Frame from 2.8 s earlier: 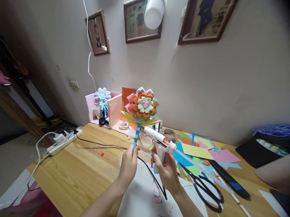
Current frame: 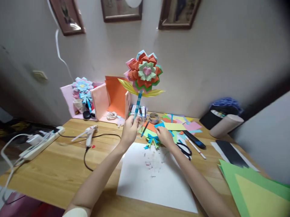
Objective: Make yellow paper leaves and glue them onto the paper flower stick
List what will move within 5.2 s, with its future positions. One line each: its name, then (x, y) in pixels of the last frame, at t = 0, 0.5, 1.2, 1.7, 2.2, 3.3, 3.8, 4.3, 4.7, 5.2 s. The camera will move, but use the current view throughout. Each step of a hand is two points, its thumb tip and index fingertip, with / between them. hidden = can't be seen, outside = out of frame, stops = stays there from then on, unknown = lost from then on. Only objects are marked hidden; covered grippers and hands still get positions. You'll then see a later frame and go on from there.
orange paper flower on a stick: (144, 77) (151, 77) (170, 94) (175, 95) (177, 96) (173, 97) (172, 97) (177, 97) (182, 97) (178, 97)
blue and green paper bow: (153, 141) (153, 141) (180, 114) (181, 111) (181, 111) (181, 111) (183, 111) (181, 114) (187, 116) (187, 117)
left hand: (139, 117)/(140, 122) (154, 109)/(153, 114) (169, 125)/(171, 130) (171, 128)/(172, 131) (171, 130)/(173, 133) stops
right hand: (153, 131)/(152, 133) (154, 138)/(157, 135) (181, 115)/(183, 112) (182, 111)/(184, 107) (183, 111)/(190, 107) (182, 113)/(192, 108) (182, 116)/(200, 108) (178, 116)/(189, 109) (180, 118)/(181, 115) (181, 118)/(184, 119)

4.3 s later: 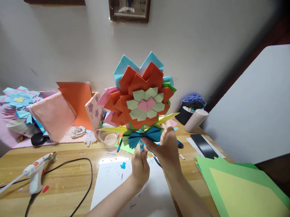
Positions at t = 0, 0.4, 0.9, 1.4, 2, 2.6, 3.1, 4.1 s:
orange paper flower on a stick: (145, 104) (149, 104) (146, 104) (157, 103) (154, 103) (145, 102) (142, 101) (141, 101)
blue and green paper bow: (142, 136) (147, 141) (148, 143) (150, 139) (148, 135) (146, 132) (143, 128) (143, 129)
right hand: (141, 137)/(155, 122) (141, 143)/(145, 135) (143, 142)/(147, 141) (144, 142)/(149, 142) (146, 133)/(147, 131) (144, 130)/(144, 128) (146, 127)/(150, 122) (152, 124)/(155, 123)

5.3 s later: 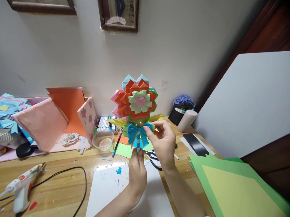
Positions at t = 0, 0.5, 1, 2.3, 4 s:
orange paper flower on a stick: (137, 105) (138, 105) (134, 104) (136, 106) (105, 99)
blue and green paper bow: (138, 133) (139, 133) (136, 136) (137, 134) (110, 117)
left hand: (141, 151)/(144, 152) (141, 151)/(144, 153) (139, 154)/(143, 157) (141, 153)/(145, 155) (120, 133)/(123, 139)
right hand: (146, 127)/(151, 126) (144, 128)/(153, 122) (138, 135)/(154, 127) (137, 131)/(136, 128) (123, 141)/(121, 140)

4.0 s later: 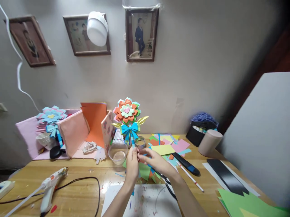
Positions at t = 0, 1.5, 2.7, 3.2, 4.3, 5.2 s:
orange paper flower on a stick: (127, 115) (138, 111) (141, 110) stops
blue and green paper bow: (130, 131) (139, 121) stops
yellow paper sheet: (258, 213) (258, 213) (258, 213) (258, 213) outside (152, 213)
left hand: (137, 146)/(139, 153) (123, 146)/(127, 147) (152, 166)/(152, 167) (165, 181)/(166, 176) outside (134, 200)/(138, 193)
right hand: (139, 156)/(137, 155) (138, 134)/(138, 134) (176, 168)/(173, 167) (175, 180)/(174, 175) outside (172, 194)/(169, 179)

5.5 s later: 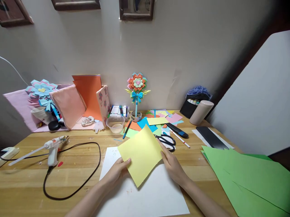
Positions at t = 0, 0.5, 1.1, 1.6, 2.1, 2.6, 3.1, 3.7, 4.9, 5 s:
yellow paper sheet: (141, 154) (154, 168) (148, 165) (145, 156) (149, 131) (149, 133) (150, 133) (151, 131) (150, 139) (148, 136)
left hand: (132, 158)/(137, 154) (142, 148)/(144, 150) (139, 141)/(147, 144) (142, 134)/(145, 136) (152, 113)/(152, 114) (149, 117)/(146, 124) (150, 117)/(146, 125) (150, 117)/(146, 124) (151, 119)/(145, 126) (149, 117)/(142, 124)
right hand: (162, 153)/(158, 139) (161, 146)/(159, 136) (150, 167)/(138, 159) (148, 158)/(141, 144) (154, 104)/(145, 104) (157, 101)/(149, 104) (160, 99)/(154, 104) (156, 102)/(155, 108) (163, 101)/(157, 106) (157, 106)/(153, 110)

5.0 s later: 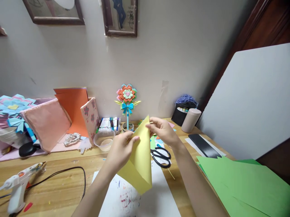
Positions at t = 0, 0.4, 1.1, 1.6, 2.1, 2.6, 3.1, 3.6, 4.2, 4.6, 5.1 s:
yellow paper sheet: (140, 159) (136, 161) (131, 158) (127, 152) (123, 148) (119, 144) (120, 138) (131, 152) (129, 164) (131, 163) (140, 165)
left hand: (139, 136)/(132, 145) (135, 135)/(128, 142) (131, 131)/(128, 138) (126, 129)/(126, 133) (120, 127)/(121, 131) (115, 126)/(115, 129) (111, 126)/(111, 126) (131, 135)/(132, 137) (128, 137)/(131, 142) (133, 137)/(134, 141) (136, 141)/(134, 146)
right hand: (146, 124)/(143, 128) (140, 131)/(140, 135) (134, 137)/(131, 138) (131, 142)/(133, 146) (129, 146)/(130, 149) (130, 144)/(136, 146) (135, 135)/(135, 139) (137, 133)/(135, 136) (141, 136)/(134, 136) (142, 137)/(137, 137) (145, 133)/(142, 138)

